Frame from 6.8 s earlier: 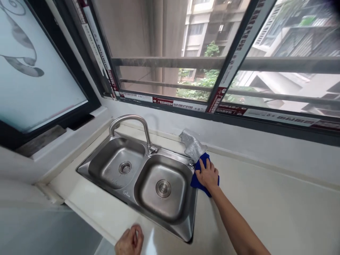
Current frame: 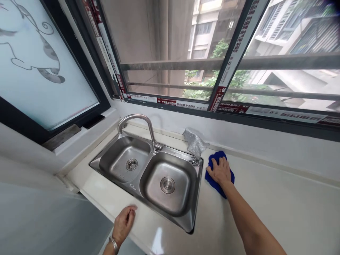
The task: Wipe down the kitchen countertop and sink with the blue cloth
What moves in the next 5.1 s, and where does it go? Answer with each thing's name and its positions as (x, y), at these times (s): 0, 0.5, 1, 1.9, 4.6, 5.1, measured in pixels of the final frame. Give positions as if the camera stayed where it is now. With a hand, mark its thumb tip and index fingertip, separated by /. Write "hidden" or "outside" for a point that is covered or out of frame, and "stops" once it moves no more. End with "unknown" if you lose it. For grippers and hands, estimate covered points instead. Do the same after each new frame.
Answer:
blue cloth: (219, 173) (213, 173) (211, 206) (222, 254) (209, 161) (219, 163)
right hand: (211, 166)/(214, 159) (206, 167)/(205, 159) (202, 196)/(199, 188) (211, 249)/(203, 226) (201, 152)/(199, 151) (215, 159)/(210, 153)

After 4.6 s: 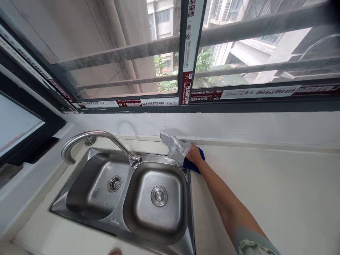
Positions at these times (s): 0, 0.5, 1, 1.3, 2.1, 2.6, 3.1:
blue cloth: (194, 160) (204, 160) (281, 225) outside (276, 254) (221, 191) (203, 223)
right hand: (184, 151)/(181, 151) (199, 157)/(193, 151) (269, 209)/(271, 195) outside/(278, 242) (258, 235)/(251, 213) (212, 184)/(213, 170) (193, 215)/(190, 198)

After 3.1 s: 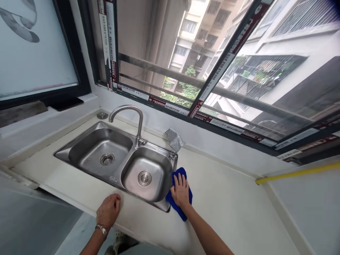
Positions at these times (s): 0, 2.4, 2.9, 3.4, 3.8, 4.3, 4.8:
blue cloth: (180, 193) (250, 215) (200, 179) (193, 212) (211, 237) (204, 225) (197, 200)
right hand: (174, 187)/(175, 177) (246, 203)/(253, 202) (193, 174)/(197, 166) (188, 205)/(186, 191) (202, 233)/(199, 217) (197, 214)/(198, 202) (193, 191)/(196, 183)

